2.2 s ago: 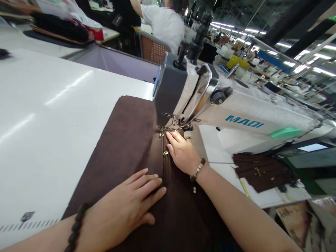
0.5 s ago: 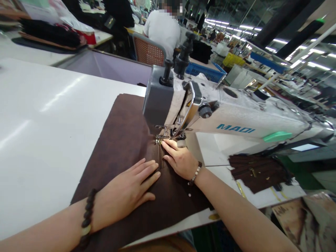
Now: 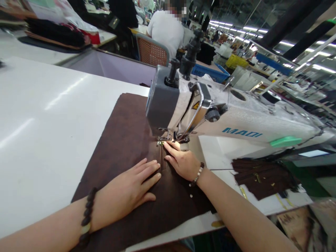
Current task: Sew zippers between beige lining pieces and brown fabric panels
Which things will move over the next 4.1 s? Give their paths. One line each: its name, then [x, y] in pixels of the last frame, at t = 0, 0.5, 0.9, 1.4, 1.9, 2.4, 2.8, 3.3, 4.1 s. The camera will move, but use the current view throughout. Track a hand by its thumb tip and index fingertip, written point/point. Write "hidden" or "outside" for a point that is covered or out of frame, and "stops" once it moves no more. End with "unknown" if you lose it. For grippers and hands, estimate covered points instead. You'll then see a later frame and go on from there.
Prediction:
brown fabric panel with zipper: [144, 160] [145, 149] [143, 148] [143, 148] [143, 147] [144, 145] [143, 137] [143, 134] [143, 133]
left hand: [155, 194]/[161, 177] [155, 179]/[161, 165] [158, 185]/[163, 165] [158, 185]/[163, 165] [156, 183]/[162, 164] [156, 181]/[163, 163] [158, 169]/[163, 155] [159, 162]/[162, 150] [159, 161]/[162, 149]
right hand: [166, 156]/[162, 143] [168, 149]/[162, 146] [170, 158]/[161, 153] [167, 160]/[161, 151] [168, 159]/[161, 149] [168, 157]/[161, 148] [168, 150]/[162, 144] [169, 146]/[166, 145] [169, 145]/[167, 147]

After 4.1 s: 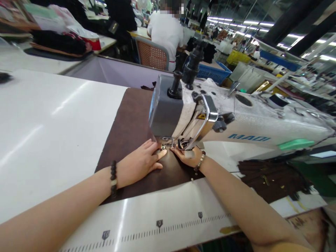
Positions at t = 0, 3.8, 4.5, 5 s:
brown fabric panel with zipper: [147, 138] [189, 161] [176, 150] [183, 162]
left hand: [164, 166]/[166, 153] [165, 166]/[165, 164] [167, 156]/[163, 158] [164, 160]/[162, 163]
right hand: [173, 149]/[171, 151] [168, 196]/[167, 174] unknown

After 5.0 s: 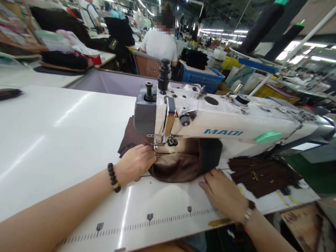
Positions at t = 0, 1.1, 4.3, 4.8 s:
brown fabric panel with zipper: [173, 160] [160, 164] [160, 161] [160, 161]
left hand: [155, 159]/[154, 162] [155, 174]/[153, 156] [156, 169]/[157, 153] [156, 169]/[157, 153]
right hand: [202, 181]/[198, 179] [161, 168]/[158, 155] unknown

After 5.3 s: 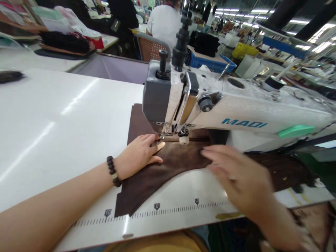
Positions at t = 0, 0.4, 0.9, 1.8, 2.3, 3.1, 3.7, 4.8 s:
brown fabric panel with zipper: [167, 152] [164, 153] [164, 152] [164, 152] [164, 151] [164, 150] [164, 150] [173, 186]
left hand: [162, 160]/[164, 144] [162, 161]/[162, 144] [162, 161]/[158, 145] [163, 161]/[165, 147] [162, 160]/[163, 147] [162, 157]/[159, 147] [162, 156]/[156, 150] [157, 156]/[160, 151]

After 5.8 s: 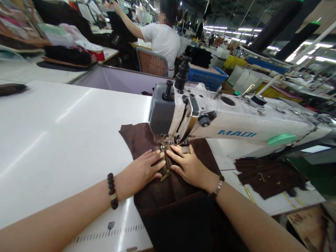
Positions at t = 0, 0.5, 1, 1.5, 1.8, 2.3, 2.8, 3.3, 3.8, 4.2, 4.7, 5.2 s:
brown fabric panel with zipper: [176, 190] [175, 190] [178, 205] [180, 213] [190, 218] [198, 191] [191, 191] [179, 192] [179, 189] [179, 188] [181, 191] [173, 216]
left hand: [161, 173]/[167, 164] [162, 171]/[165, 167] outside outside [193, 248]/outside outside/[177, 241] outside [113, 224]/[118, 217] outside outside outside [126, 197]/[140, 187]
right hand: [172, 166]/[167, 152] [174, 162]/[166, 154] [186, 170]/[180, 179] outside/[171, 240] outside/[179, 223] outside/[193, 220] outside/[186, 226] outside/[172, 228] [198, 245]/[185, 215] [202, 243]/[186, 215] outside/[181, 224] outside

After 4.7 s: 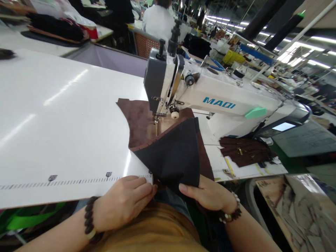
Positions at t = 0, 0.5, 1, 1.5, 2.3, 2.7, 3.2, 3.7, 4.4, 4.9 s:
brown fabric panel with zipper: [168, 148] [161, 167] [161, 165] [161, 159] [160, 152] [159, 148] [158, 145] [159, 145] [159, 135] [158, 128]
left hand: [153, 191]/[154, 195] [121, 136]/[133, 136] [149, 184]/[155, 161] [153, 186]/[159, 164] [153, 169]/[157, 153] [153, 159]/[156, 144] [152, 154]/[156, 144] [154, 168]/[158, 157] [155, 156]/[159, 148] [154, 139]/[159, 134]
right hand: [179, 187]/[167, 172] outside/[152, 193] [160, 153]/[158, 139] [161, 152]/[158, 140] [160, 141]/[158, 130] [159, 132]/[158, 123] [162, 136]/[160, 127] [164, 148]/[159, 135] [162, 138]/[159, 128] [165, 129]/[162, 131]

